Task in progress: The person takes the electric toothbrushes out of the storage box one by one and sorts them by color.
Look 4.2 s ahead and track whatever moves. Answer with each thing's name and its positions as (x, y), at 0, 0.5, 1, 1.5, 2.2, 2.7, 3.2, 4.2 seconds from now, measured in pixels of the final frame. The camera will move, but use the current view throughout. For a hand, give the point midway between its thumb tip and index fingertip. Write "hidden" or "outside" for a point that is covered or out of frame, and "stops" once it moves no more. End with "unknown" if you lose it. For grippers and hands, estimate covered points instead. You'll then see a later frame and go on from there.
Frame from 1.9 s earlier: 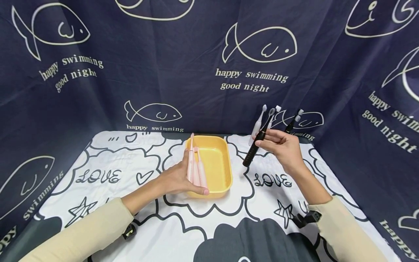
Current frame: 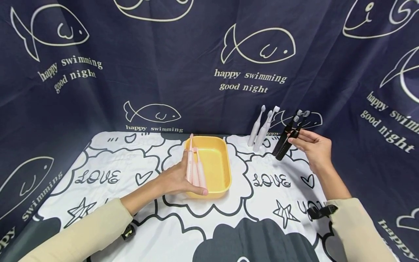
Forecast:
right hand: (300, 136) (302, 136) (303, 136) (301, 135) (298, 140) (295, 144) (293, 145) (296, 146)

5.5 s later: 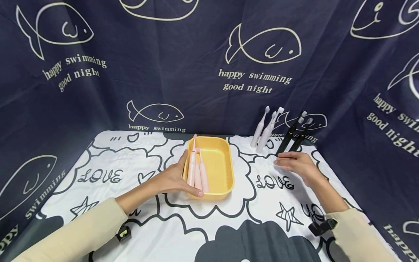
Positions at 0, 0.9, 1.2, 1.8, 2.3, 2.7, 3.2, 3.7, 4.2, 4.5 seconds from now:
right hand: (281, 158) (248, 149) (238, 148) (229, 147) (221, 148) (215, 151) (208, 152) (202, 155) (198, 157) (197, 158)

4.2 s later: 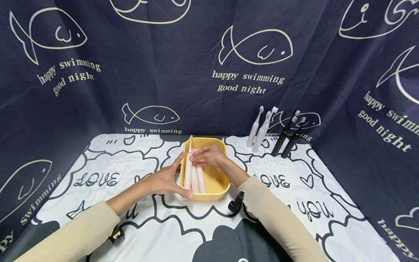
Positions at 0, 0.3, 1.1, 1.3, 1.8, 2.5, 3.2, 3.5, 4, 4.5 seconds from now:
pink electric toothbrush: (189, 164) (188, 165) (189, 163) (190, 161) (191, 159) (195, 155) (198, 153) (202, 152) (211, 151) (218, 150)
right hand: (195, 158) (194, 159) (194, 157) (195, 156) (197, 152) (201, 149) (206, 147) (209, 145) (220, 143) (226, 142)

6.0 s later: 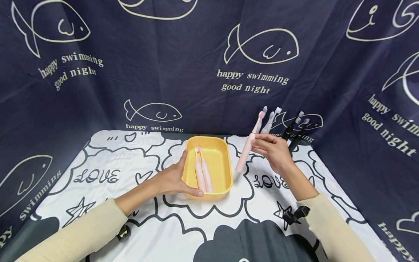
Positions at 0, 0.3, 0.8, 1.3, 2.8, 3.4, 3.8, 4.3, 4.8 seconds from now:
pink electric toothbrush: (249, 145) (253, 146) (264, 146) (272, 147) (275, 146) stops
right hand: (258, 139) (263, 140) (273, 141) (280, 142) (284, 145) (282, 151) (274, 152) (263, 152) (250, 152)

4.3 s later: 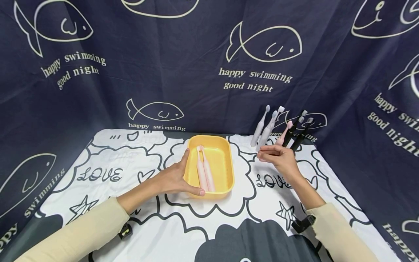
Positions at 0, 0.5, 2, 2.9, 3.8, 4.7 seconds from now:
right hand: (265, 151) (253, 151) (224, 151) (209, 158) (206, 167) (206, 169)

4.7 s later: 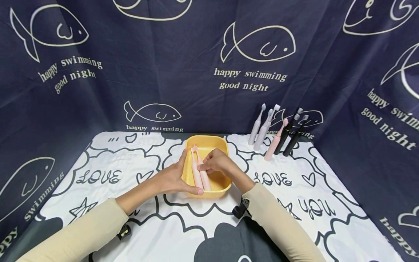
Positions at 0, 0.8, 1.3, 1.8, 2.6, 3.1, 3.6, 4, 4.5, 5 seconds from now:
pink electric toothbrush: (203, 172) (202, 170) (203, 165) (210, 157) (220, 154) (228, 151) (236, 149) (243, 150) (251, 151) (261, 155)
right hand: (204, 168) (203, 165) (204, 158) (213, 149) (224, 146) (233, 143) (240, 142) (249, 143) (258, 145) (270, 147)

